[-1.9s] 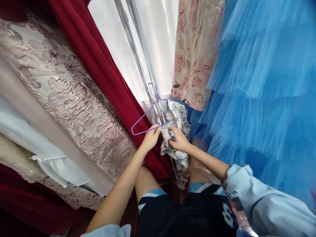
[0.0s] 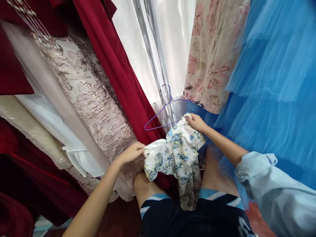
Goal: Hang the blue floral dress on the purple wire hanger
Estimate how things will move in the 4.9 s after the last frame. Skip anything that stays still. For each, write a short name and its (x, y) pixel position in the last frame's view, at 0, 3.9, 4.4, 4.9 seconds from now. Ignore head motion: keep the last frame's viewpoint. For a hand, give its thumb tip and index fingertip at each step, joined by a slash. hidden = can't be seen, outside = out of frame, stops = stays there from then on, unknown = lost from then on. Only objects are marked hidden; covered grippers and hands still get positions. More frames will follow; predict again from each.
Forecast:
blue floral dress: (179, 155) (151, 146) (169, 146) (168, 145)
purple wire hanger: (171, 113) hidden hidden (163, 115)
right hand: (186, 117)/(186, 120) (176, 196)/(165, 181) (186, 165)/(181, 158) (180, 157)/(181, 153)

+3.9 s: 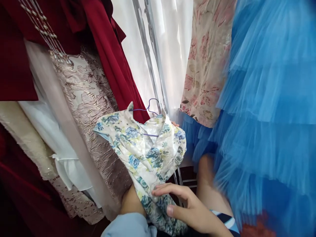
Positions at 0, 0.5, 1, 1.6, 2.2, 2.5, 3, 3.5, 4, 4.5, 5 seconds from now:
blue floral dress: (146, 158) (163, 158) (163, 157) (163, 155) (165, 160) (164, 159) (166, 156) (167, 157) (166, 160) (160, 154) (171, 186)
right hand: (167, 214)/(157, 196) (179, 179)/(175, 171) (175, 171)/(175, 167) (173, 172)/(174, 174) (173, 178)/(173, 183) (172, 181)/(174, 185) (161, 131)/(167, 136) (163, 129)/(163, 131) (166, 138)/(167, 141) (167, 157)/(168, 160) (163, 171)/(161, 170)

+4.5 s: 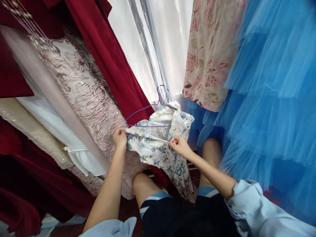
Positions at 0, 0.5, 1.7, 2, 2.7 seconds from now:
blue floral dress: (164, 142) (176, 170) (162, 148) (164, 149) (166, 146)
left hand: (125, 130)/(127, 131) (171, 137)/(172, 139) (126, 130)/(131, 129) (129, 131)/(134, 131) (133, 119)/(138, 115)
right hand: (171, 144)/(172, 147) (167, 158)/(165, 156) (179, 127)/(183, 129) (180, 128)/(183, 131) (192, 119)/(190, 120)

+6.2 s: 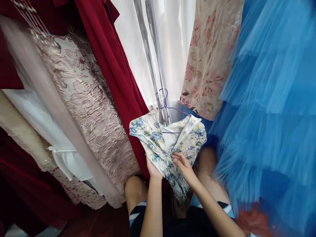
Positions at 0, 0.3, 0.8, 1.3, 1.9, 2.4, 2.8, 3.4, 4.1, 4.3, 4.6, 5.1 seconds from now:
blue floral dress: (169, 150) (170, 149) (171, 151) (175, 150) (172, 148) (172, 147) (170, 147) (176, 150) (178, 169) (177, 170) (179, 169) (184, 167)
left hand: (146, 154)/(158, 147) (161, 159)/(157, 153) (162, 165)/(154, 159) (178, 169)/(179, 168) (180, 166)/(180, 167) (165, 124)/(166, 117) (159, 109)/(160, 111) (146, 140)/(147, 142) (170, 138)/(171, 142) (168, 138)/(168, 137) (169, 152)/(176, 160) (152, 157)/(149, 163)
right hand: (175, 159)/(174, 155) (171, 158)/(173, 164) (171, 164)/(175, 169) (177, 162)/(179, 169) (165, 119)/(165, 126) (172, 117)/(172, 120) (170, 126)/(171, 129) (177, 150)/(178, 152) (173, 144)/(175, 149) (172, 145)/(176, 151) (180, 140)/(178, 146) (205, 120)/(201, 124)

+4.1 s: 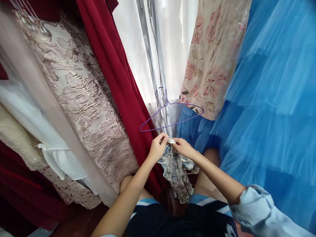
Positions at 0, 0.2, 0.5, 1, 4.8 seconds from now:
blue floral dress: (176, 167) (175, 169) (177, 168) (182, 165) (160, 149)
left hand: (169, 136)/(169, 140) (167, 136)/(167, 135) (167, 150)/(175, 159) (149, 155)/(147, 161) unknown
right hand: (171, 142)/(173, 147) (171, 143)/(174, 150) (179, 138)/(177, 144) (204, 119)/(200, 122) (184, 172)/(176, 167)

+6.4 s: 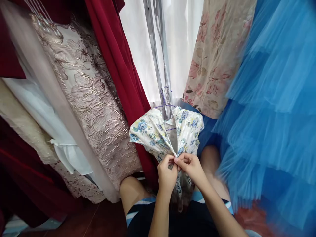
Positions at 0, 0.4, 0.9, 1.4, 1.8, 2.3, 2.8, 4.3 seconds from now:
blue floral dress: (168, 145) (168, 148) (167, 150) (169, 150) (164, 142) (173, 170) (185, 172) (152, 158)
left hand: (176, 162)/(177, 163) (174, 167)/(174, 171) (170, 161)/(171, 158) (165, 115)/(166, 118) (125, 118)/(127, 119) (163, 139)/(164, 142) (176, 167)/(178, 166) (128, 132)/(128, 132)
right hand: (174, 160)/(177, 165) (171, 141)/(171, 148) (163, 116)/(164, 120) (166, 121)/(168, 124) (166, 143)/(169, 146) (163, 169)/(163, 156) (191, 142)/(192, 143) (173, 138)/(171, 140)

